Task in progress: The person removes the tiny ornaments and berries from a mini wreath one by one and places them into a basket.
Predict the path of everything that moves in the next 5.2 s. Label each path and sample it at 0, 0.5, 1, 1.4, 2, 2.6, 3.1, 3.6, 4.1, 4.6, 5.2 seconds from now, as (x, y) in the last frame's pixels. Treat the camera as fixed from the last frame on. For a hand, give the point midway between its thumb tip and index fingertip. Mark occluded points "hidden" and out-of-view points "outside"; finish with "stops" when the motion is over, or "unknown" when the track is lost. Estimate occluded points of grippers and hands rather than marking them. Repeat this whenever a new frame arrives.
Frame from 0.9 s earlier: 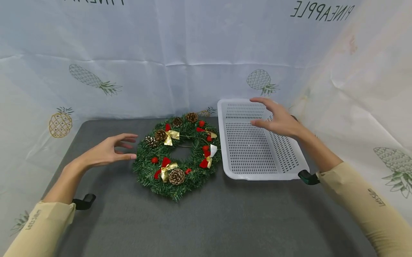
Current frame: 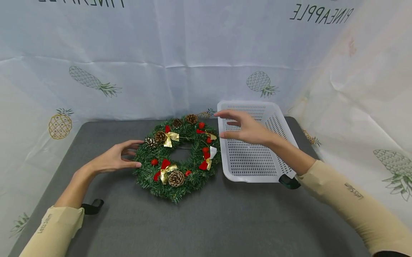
white-tipped pine cone: (176, 178) (176, 178) (176, 178) (176, 178) (176, 178) (176, 179) (176, 169) (186, 147) (200, 127) (219, 114) (230, 111)
right hand: (217, 126) (201, 134) (183, 147) (174, 163) (171, 178) (172, 184) (173, 172) (185, 147) (200, 126) (219, 113) (232, 110)

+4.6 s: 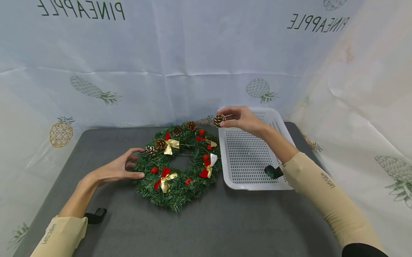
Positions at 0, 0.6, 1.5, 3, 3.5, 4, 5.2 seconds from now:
white-tipped pine cone: (219, 120) (230, 117) (231, 125) (229, 130) stops
right hand: (219, 119) (232, 116) (232, 124) (231, 128) (231, 129) (232, 128) (226, 107)

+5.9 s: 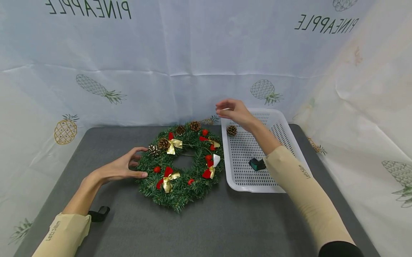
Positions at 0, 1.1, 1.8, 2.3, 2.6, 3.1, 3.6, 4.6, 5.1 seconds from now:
brown pine cone: (195, 126) (195, 126) (195, 126) (194, 127) (194, 126) (196, 126) (203, 116) (233, 115) (243, 123)
right hand: (217, 109) (196, 114) (192, 124) (193, 126) (192, 127) (195, 126) (202, 113) (234, 113) (244, 121)

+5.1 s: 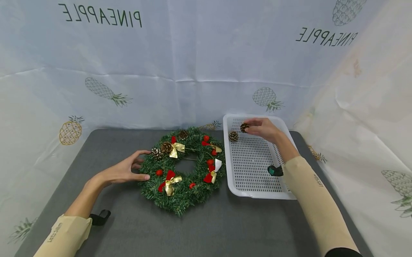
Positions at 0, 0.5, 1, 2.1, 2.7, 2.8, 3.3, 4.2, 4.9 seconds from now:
brown pine cone: (245, 128) (245, 133) (244, 136) stops
right hand: (245, 126) (247, 132) (245, 134) (246, 133) (246, 128) (245, 127) (241, 121) (232, 116) (222, 116)

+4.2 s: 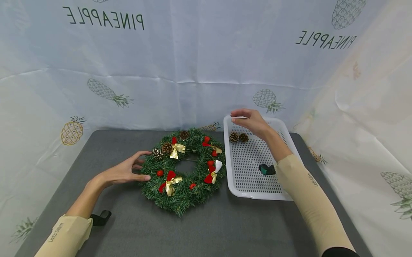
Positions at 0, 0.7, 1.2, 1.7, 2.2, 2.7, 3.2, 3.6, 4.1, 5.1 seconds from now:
right hand: (232, 117) (222, 117) (214, 117) (205, 118) (196, 121) (188, 125) (182, 131) (181, 135) (182, 138) (185, 139)

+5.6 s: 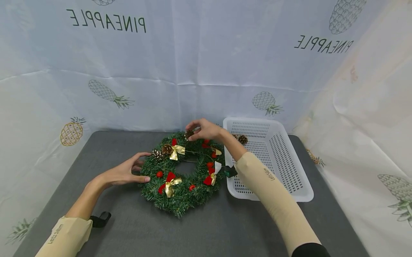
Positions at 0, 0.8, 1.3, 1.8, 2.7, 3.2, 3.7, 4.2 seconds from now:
small dark pine cone: (189, 135) (204, 122) (221, 120) (235, 123) (252, 132) (253, 136) (251, 139) (251, 140)
right hand: (186, 135) (204, 121) (222, 119) (237, 122) (254, 131) (254, 136) (252, 139) (251, 139)

